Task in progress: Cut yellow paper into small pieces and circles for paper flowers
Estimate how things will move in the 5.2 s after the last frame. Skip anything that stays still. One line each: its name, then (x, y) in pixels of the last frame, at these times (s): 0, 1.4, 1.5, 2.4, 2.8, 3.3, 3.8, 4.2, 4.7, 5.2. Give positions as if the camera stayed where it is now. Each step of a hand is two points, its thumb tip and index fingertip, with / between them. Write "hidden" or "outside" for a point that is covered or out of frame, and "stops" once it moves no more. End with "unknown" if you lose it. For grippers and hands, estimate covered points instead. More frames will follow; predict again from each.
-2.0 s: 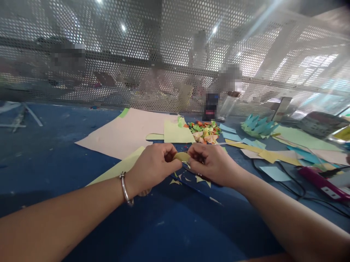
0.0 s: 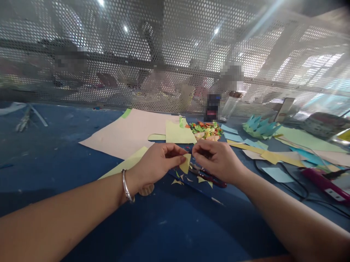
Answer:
small yellow paper cutout: (185, 163) (185, 153) (185, 153) (184, 155) (184, 154) (184, 155) (189, 153) (187, 154) (187, 165) (186, 172)
left hand: (188, 159)/(188, 157) (193, 159)/(192, 156) (192, 159)/(191, 157) (190, 159)/(190, 158) (195, 161)/(193, 165) (195, 161)/(191, 167) (194, 158)/(196, 165) (193, 159)/(193, 169) (165, 130)/(166, 134) (152, 140)/(154, 137)
right hand: (196, 157)/(196, 161) (190, 157)/(191, 159) (190, 157)/(191, 159) (191, 156)/(191, 158) (191, 154)/(192, 157) (190, 156)/(192, 158) (193, 153)/(196, 155) (193, 155)/(195, 157) (194, 162)/(195, 164) (195, 171)/(194, 173)

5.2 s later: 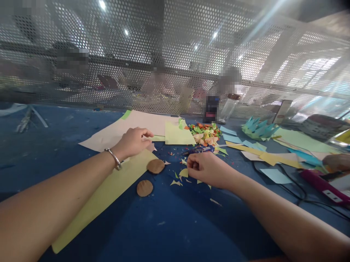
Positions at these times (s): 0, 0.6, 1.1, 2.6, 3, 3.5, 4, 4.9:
yellow paper sheet with notched edge: (178, 134) (178, 134) (178, 134) (178, 134) (180, 131) (180, 132) (170, 113) (187, 111)
left hand: (151, 141)/(153, 138) (152, 144)/(155, 145) (152, 141)/(152, 145) (175, 137)/(166, 129) (165, 123)/(164, 122) (175, 131)/(169, 131) (162, 109)/(167, 106) (184, 92)/(188, 83)
right hand: (193, 172)/(192, 174) (197, 159)/(198, 163) (212, 152)/(217, 155) (207, 145)/(212, 150) (206, 146)/(211, 149) (203, 146)/(208, 150) (208, 134)/(211, 136) (212, 128)/(212, 130)

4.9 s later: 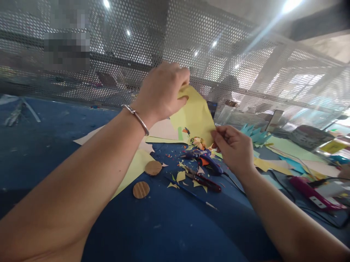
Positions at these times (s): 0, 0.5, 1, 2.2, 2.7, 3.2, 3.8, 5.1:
yellow paper sheet with notched edge: (191, 115) (202, 125) (206, 125) (210, 99) (226, 122) (182, 90) (136, 56) (152, 133)
long yellow paper strip: (130, 175) (130, 175) (130, 175) (130, 175) (130, 175) (130, 175) (130, 175) (93, 198)
left hand: (187, 97)/(191, 88) (180, 118)/(180, 123) (202, 141)/(205, 141) (226, 127)/(216, 146) unknown
right hand: (212, 133)/(212, 135) (213, 130)/(214, 132) (214, 131)/(214, 132) (212, 132)/(208, 140) (208, 137)/(206, 147) (193, 151)/(189, 149) (184, 171)/(187, 177) (200, 181)/(204, 179)

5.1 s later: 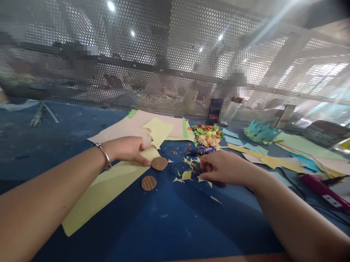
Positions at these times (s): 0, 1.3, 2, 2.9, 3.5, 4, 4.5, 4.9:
long yellow paper strip: (108, 186) (143, 198) (141, 199) (142, 197) (143, 197) (143, 197) (143, 199) (143, 200)
snips with dark red handles: (207, 175) (201, 139) (194, 152) (194, 154) stops
left hand: (151, 165)/(143, 157) (179, 155)/(180, 157) (178, 154)/(179, 155) (180, 155)/(181, 157) (180, 155)/(181, 157) (180, 156)/(181, 159) (182, 156)/(181, 161) (183, 158)/(183, 161)
right hand: (204, 175)/(209, 173) (200, 140)/(199, 150) (187, 155)/(195, 163) (188, 159)/(197, 167) (188, 158)/(199, 166) (189, 158)/(198, 167) stops

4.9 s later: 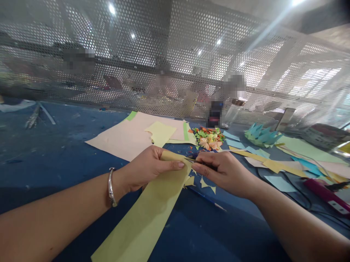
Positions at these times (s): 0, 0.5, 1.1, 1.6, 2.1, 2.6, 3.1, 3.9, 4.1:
long yellow paper strip: (146, 214) (146, 215) (149, 216) (154, 218) (158, 217) (157, 216) (157, 216) (158, 221) (157, 222)
left hand: (188, 165)/(187, 167) (188, 167)/(189, 170) (189, 169)/(189, 173) (189, 172)/(190, 174) (188, 164)/(187, 168) (189, 165)/(188, 169) (189, 166)/(189, 170) (190, 171)/(191, 173) (191, 171)/(192, 173)

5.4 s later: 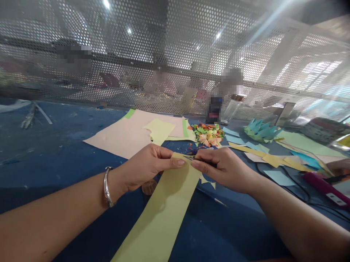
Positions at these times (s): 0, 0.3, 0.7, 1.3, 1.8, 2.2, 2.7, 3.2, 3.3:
long yellow paper strip: (161, 213) (161, 215) (162, 214) (167, 215) (168, 215) (168, 216) (171, 216) stops
snips with dark red handles: (197, 159) (198, 161) (198, 160) (197, 163) (196, 163) (196, 164) stops
left hand: (188, 164)/(188, 171) (189, 167)/(189, 171) (188, 166)/(190, 172) (190, 169)/(192, 173) (190, 171)/(191, 176) (192, 172)/(192, 177) (191, 173)/(191, 179) stops
right hand: (192, 163)/(207, 173) (192, 165)/(207, 173) (191, 165)/(209, 173) (191, 167)/(210, 173) (191, 169)/(207, 175) stops

